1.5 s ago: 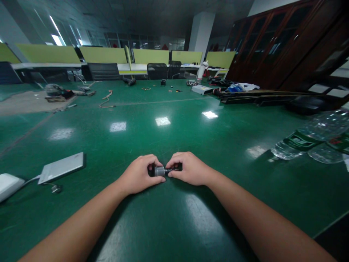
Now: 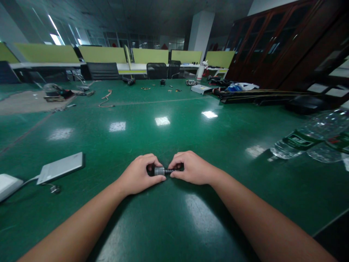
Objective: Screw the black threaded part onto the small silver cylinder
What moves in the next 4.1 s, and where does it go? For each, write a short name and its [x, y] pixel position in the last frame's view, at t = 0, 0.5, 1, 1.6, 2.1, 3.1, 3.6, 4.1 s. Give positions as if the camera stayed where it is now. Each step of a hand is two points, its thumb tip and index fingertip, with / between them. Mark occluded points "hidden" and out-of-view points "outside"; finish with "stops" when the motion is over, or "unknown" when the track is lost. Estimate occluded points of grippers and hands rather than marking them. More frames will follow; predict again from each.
black threaded coil part: [171, 171] [174, 170] [183, 167] [170, 171] stops
right hand: [172, 175]/[168, 173] [175, 174]/[172, 171] [182, 172]/[180, 169] [174, 176]/[166, 169] [172, 174]/[166, 171] [171, 174]/[167, 172] [172, 174]/[168, 172] [173, 175]/[169, 172]

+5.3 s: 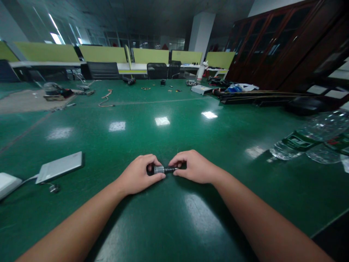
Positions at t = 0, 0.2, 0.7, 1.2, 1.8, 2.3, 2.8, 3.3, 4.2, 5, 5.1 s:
black threaded coil part: [171, 170] [169, 170] [169, 169] [169, 171] [170, 170] [171, 170] [186, 165] [170, 171] stops
right hand: [175, 173]/[169, 168] [174, 173]/[165, 164] [171, 173]/[167, 170] [168, 174]/[165, 171] [171, 174]/[167, 171] [174, 174]/[170, 172] [185, 170]/[182, 167] [175, 174]/[167, 166] [170, 175]/[165, 171] stops

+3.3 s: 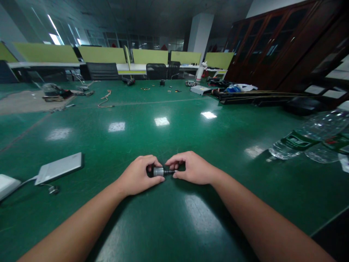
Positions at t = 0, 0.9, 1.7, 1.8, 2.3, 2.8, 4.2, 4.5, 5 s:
right hand: [174, 175]/[166, 167] [169, 175]/[165, 172] [170, 175]/[167, 173] [171, 175]/[167, 173] [172, 175]/[168, 173] [175, 176]/[172, 173] [174, 175]/[166, 167] [172, 175]/[167, 173] [169, 175]/[166, 173]

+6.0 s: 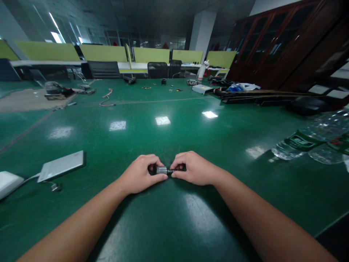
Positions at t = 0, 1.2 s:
black threaded coil part: [172, 171] [183, 168]
right hand: [173, 175]/[170, 174] [183, 173]/[180, 170]

